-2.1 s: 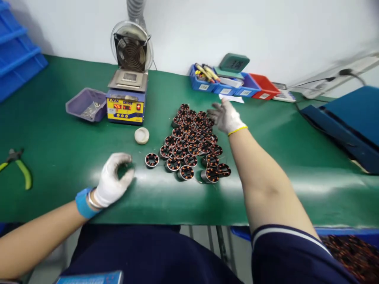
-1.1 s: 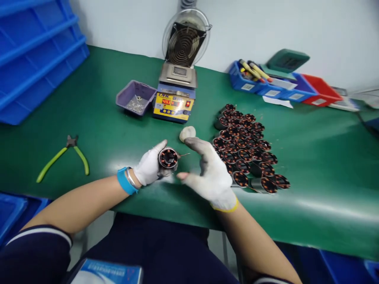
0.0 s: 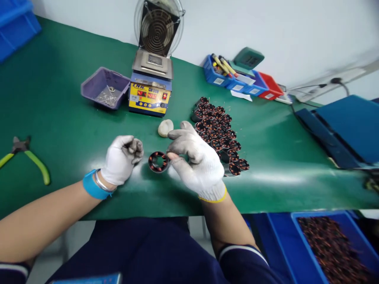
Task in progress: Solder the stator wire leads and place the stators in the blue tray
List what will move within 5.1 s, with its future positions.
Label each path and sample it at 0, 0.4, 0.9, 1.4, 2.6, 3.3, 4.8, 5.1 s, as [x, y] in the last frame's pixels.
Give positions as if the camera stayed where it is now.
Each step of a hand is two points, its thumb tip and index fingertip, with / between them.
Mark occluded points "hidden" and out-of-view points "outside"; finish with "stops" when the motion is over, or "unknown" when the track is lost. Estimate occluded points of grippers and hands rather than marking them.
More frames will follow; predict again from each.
copper-wound cylindrical stator: [158, 163] [155, 155] [158, 158] [154, 161] [164, 164] [164, 156] [184, 138] [178, 133]
left hand: [140, 137]/[137, 150] [158, 142]/[162, 151] [163, 144]/[161, 154] [158, 143]/[157, 158] [166, 151]/[169, 161] [158, 153]/[149, 161] [169, 146]/[164, 115] [166, 136]/[164, 113]
right hand: [168, 154]/[167, 158] [164, 158]/[166, 149] [171, 149]/[171, 155] [163, 154]/[161, 153] [190, 140]/[188, 145] [165, 162]/[165, 143] [184, 144]/[192, 132] [177, 140]/[182, 129]

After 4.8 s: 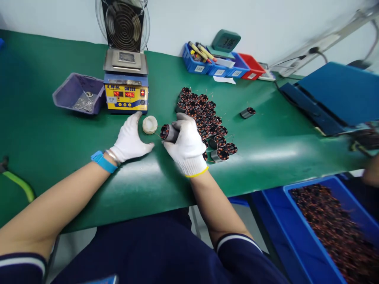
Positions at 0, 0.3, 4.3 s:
small white flux cup: [150, 125] [149, 124] [126, 120]
left hand: [153, 143]/[143, 113] [151, 133]/[146, 111] [92, 144]/[112, 147]
right hand: [167, 139]/[171, 125] [161, 135]/[164, 124] [165, 167]/[164, 146]

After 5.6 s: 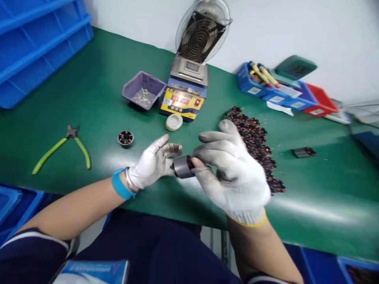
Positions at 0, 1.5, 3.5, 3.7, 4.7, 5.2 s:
copper-wound cylindrical stator: [185, 166] [194, 164] hidden [193, 117] [174, 128] [165, 133]
left hand: [173, 135]/[181, 148] [181, 158]/[175, 160] [185, 166]/[183, 166] [185, 166]/[183, 165] [182, 171]/[182, 163] [187, 187]/[187, 165]
right hand: [195, 162]/[192, 163] [191, 170]/[192, 150] unknown

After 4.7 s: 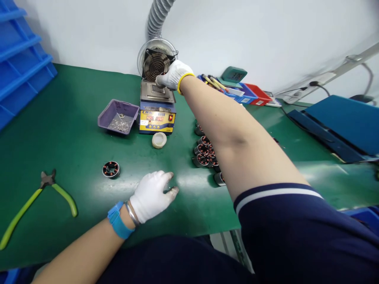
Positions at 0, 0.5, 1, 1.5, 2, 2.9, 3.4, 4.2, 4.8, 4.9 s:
copper-wound cylindrical stator: [156, 148] [149, 154] [122, 167] stops
copper-wound cylindrical stator: hidden hidden hidden [199, 161] [162, 180] [163, 189] [168, 182] [175, 173] [178, 171] [178, 171]
left hand: [174, 187]/[172, 178] [181, 202]/[176, 179] [165, 186]/[160, 169] [174, 199]/[170, 179] [157, 161]/[169, 176] [161, 177]/[168, 175] [156, 155]/[161, 169] [166, 171]/[164, 151] [170, 179]/[165, 174] [168, 173]/[164, 176]

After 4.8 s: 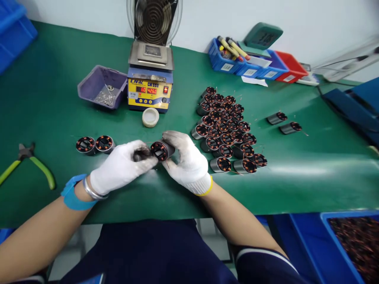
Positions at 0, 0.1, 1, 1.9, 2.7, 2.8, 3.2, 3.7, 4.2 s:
copper-wound cylindrical stator: [162, 150] [162, 150] [163, 124] [171, 116] [159, 64] [158, 57] [151, 29] [138, 121] [115, 139]
left hand: [151, 159]/[147, 153] [148, 151]/[145, 155] [159, 170]/[159, 149] [158, 171]/[159, 153] [146, 158]/[143, 143] [146, 158]/[143, 143] [145, 160]/[144, 143] [155, 175]/[156, 154] [153, 167]/[146, 146]
right hand: [166, 156]/[159, 137] [165, 157]/[160, 137] [157, 131]/[162, 117] [170, 123]/[169, 104] unknown

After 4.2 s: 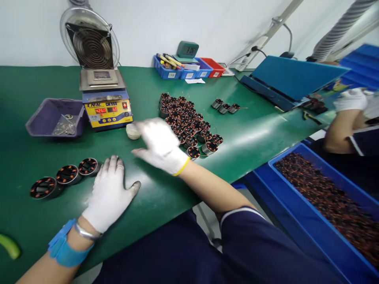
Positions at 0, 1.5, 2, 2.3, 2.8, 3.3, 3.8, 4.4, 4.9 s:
copper-wound cylindrical stator: hidden [130, 197] [129, 181] [136, 175] [142, 170] [141, 170] [149, 117] [143, 120] [144, 121]
left hand: [136, 180]/[124, 163] [126, 167]/[141, 189] [113, 167]/[135, 167] [120, 175]/[123, 178] [100, 164]/[103, 173] [132, 178]/[128, 185] [139, 184]/[138, 188] [142, 188]/[144, 185] [143, 190]/[144, 186]
right hand: [134, 151]/[133, 130] [133, 190]/[133, 192] [130, 199]/[122, 164] [137, 185]/[130, 165] [140, 180]/[136, 159] [142, 178]/[136, 159] [150, 124]/[144, 109] [146, 122]/[140, 117] [147, 123]/[141, 118]

